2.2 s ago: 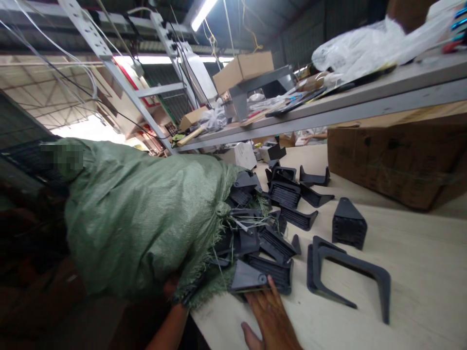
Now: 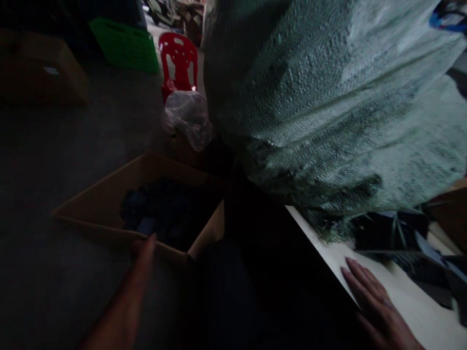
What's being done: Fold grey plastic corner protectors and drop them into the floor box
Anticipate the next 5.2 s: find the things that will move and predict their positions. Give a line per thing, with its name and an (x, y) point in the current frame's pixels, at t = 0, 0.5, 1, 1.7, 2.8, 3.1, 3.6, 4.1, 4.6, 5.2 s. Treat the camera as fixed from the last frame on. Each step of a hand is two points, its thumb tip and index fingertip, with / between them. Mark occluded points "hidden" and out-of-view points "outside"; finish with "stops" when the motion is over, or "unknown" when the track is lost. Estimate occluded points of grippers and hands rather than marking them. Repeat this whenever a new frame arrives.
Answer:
green woven sack: (321, 107) (321, 107) (321, 107) (298, 74) (293, 92) (284, 88) (279, 97) (282, 106) (292, 102) (312, 91)
right hand: (355, 307)/(345, 273) (348, 303)/(341, 270) (350, 310)/(339, 266) (353, 310)/(350, 271) outside (412, 165)/(411, 163) (416, 156)/(408, 164) outside outside outside

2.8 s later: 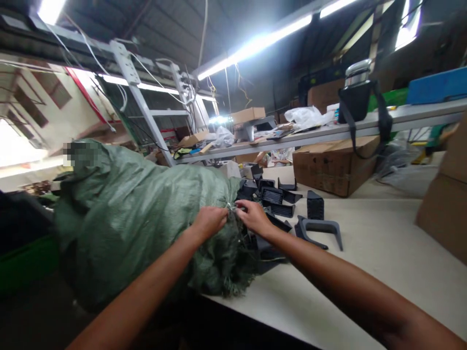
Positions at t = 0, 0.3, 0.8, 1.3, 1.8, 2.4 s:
green woven sack: (150, 224) (148, 222) (149, 227) (156, 228) (155, 225) (164, 210)
left hand: (224, 216)/(224, 218) (225, 217)/(224, 220) (219, 216)/(225, 212) (234, 203)/(235, 191) (235, 195)/(236, 195) (233, 190)/(232, 192)
right hand: (236, 213)/(230, 207) (227, 207)/(227, 205) (225, 202)/(230, 204) (240, 193)/(243, 193) (252, 197)/(251, 199) (250, 192)/(246, 189)

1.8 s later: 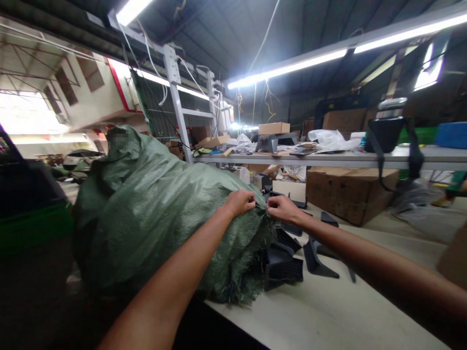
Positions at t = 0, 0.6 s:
green woven sack: (168, 219) (179, 205)
right hand: (271, 208)/(269, 211) (268, 203)/(265, 199)

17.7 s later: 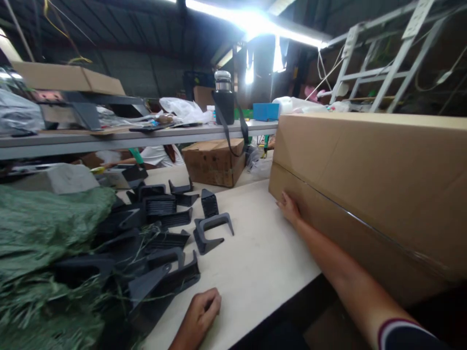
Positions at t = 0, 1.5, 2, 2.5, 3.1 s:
right hand: (276, 201)/(280, 192) (273, 214)/(274, 212) (235, 151)/(235, 154) (199, 115)/(208, 120) (268, 204)/(268, 207)

